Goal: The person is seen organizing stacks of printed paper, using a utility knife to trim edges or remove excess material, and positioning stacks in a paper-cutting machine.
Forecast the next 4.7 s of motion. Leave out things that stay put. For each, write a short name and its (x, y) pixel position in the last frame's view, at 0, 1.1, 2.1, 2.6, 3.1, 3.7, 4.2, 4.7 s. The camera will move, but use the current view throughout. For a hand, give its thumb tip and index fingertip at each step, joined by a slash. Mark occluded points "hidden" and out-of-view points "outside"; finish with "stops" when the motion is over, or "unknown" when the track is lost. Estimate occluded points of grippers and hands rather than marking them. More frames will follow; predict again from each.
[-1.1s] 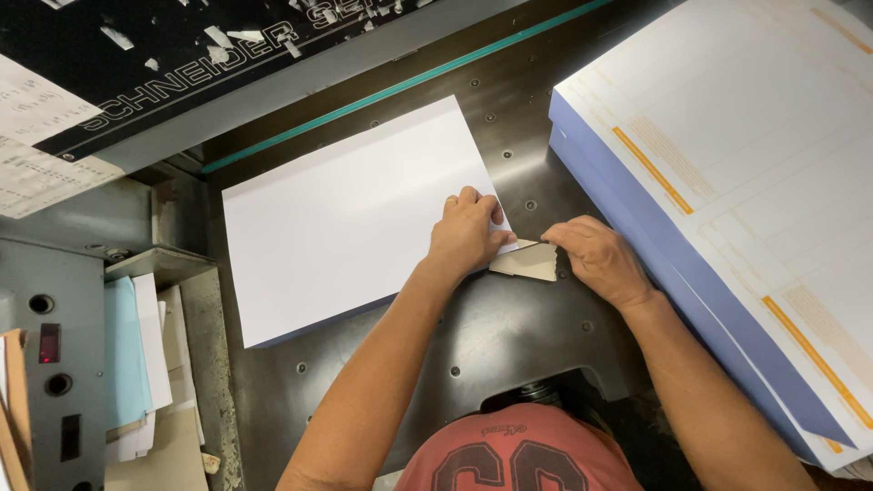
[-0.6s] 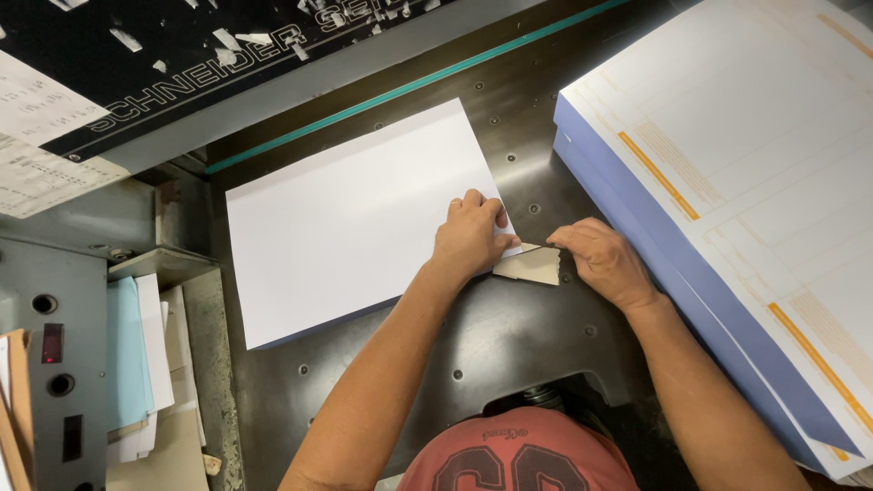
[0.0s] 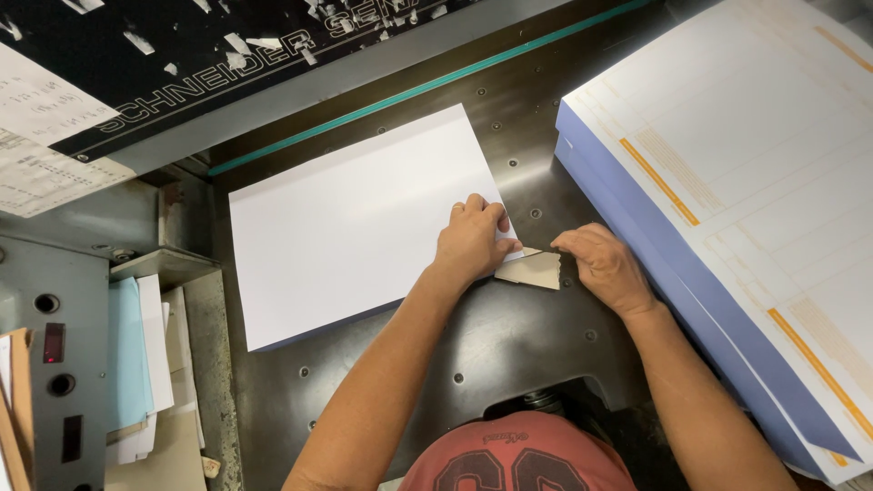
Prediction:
small brown cardboard piece: (531, 270) (531, 270) (531, 270) (531, 270) (531, 270) (540, 267) (547, 306) (548, 322)
thin metal knife blade: (540, 251) (562, 251) (548, 254) (548, 252) (546, 250) (596, 281) (589, 314) (566, 267)
left hand: (518, 249)/(501, 231) (520, 249)/(503, 232) (525, 245)/(508, 228) (526, 247)/(509, 230) (525, 246)/(508, 229) (525, 247)/(511, 229) (519, 266)/(524, 241) (515, 268)/(520, 241)
right hand: (576, 245)/(559, 242) (585, 254)/(576, 247) (573, 259)/(564, 249) (582, 250)/(564, 245) (583, 252)/(566, 243) (569, 269)/(569, 268) (563, 306)/(565, 314) (538, 268)/(538, 267)

